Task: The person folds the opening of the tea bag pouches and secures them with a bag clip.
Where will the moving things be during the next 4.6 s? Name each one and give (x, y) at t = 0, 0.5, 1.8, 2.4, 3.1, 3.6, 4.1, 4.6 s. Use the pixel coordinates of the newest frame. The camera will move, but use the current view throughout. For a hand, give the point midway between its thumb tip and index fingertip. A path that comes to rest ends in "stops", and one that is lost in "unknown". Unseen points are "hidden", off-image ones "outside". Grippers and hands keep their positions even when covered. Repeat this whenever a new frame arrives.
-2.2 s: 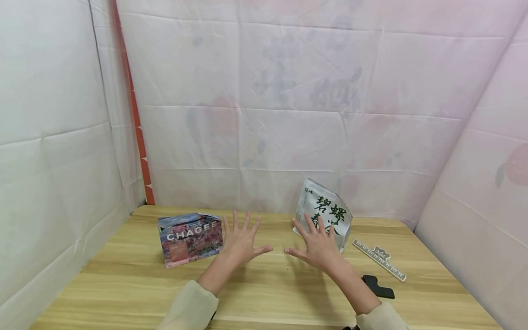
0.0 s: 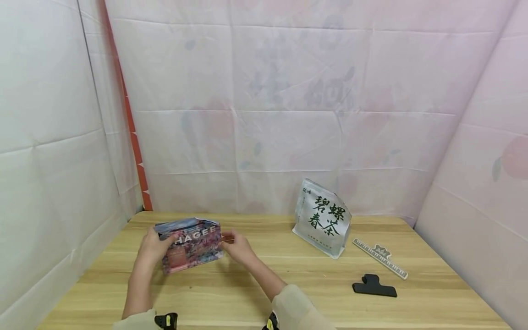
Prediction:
colorful CHAGEE tea pouch: (190, 245) (191, 246) (215, 247) (222, 247) (229, 248) stops
left hand: (168, 234) (167, 244) (190, 246) (197, 245) (204, 245) (208, 245) (207, 228) (238, 219)
right hand: (226, 243) (229, 247) (254, 251) (260, 252) (268, 256) (272, 256) (277, 248) (270, 225)

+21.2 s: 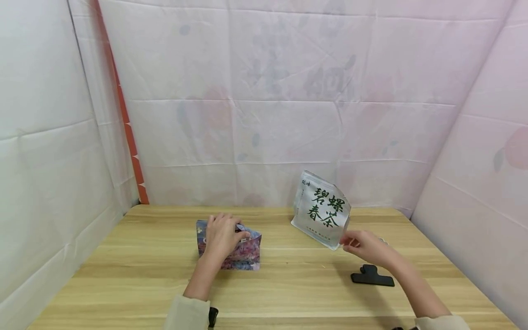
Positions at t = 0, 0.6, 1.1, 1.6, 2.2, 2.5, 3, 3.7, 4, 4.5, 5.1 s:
black bag clip: (372, 277) (373, 276) (372, 276) (369, 271) (360, 262) (352, 256) (339, 248) (322, 245) (315, 244) (310, 244) (300, 243)
right hand: (351, 251) (376, 273) (381, 272) (378, 268) (368, 260) (361, 255) (349, 246) (332, 243) (325, 242) (321, 242) (311, 243)

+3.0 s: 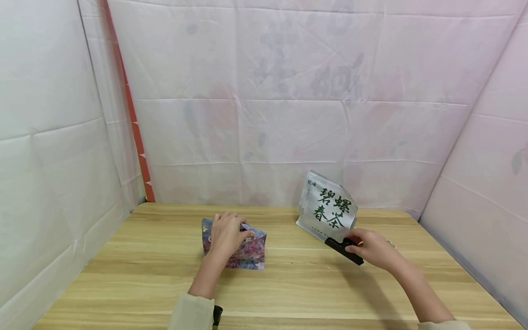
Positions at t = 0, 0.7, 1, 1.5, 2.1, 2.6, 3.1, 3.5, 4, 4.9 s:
black bag clip: (345, 249) (327, 246) (320, 245) (316, 244) (305, 244) (297, 242) (292, 239) (290, 234) (286, 230) (273, 224)
right hand: (356, 248) (338, 244) (331, 243) (326, 243) (317, 244) (308, 242) (305, 238) (302, 235) (299, 230) (286, 224)

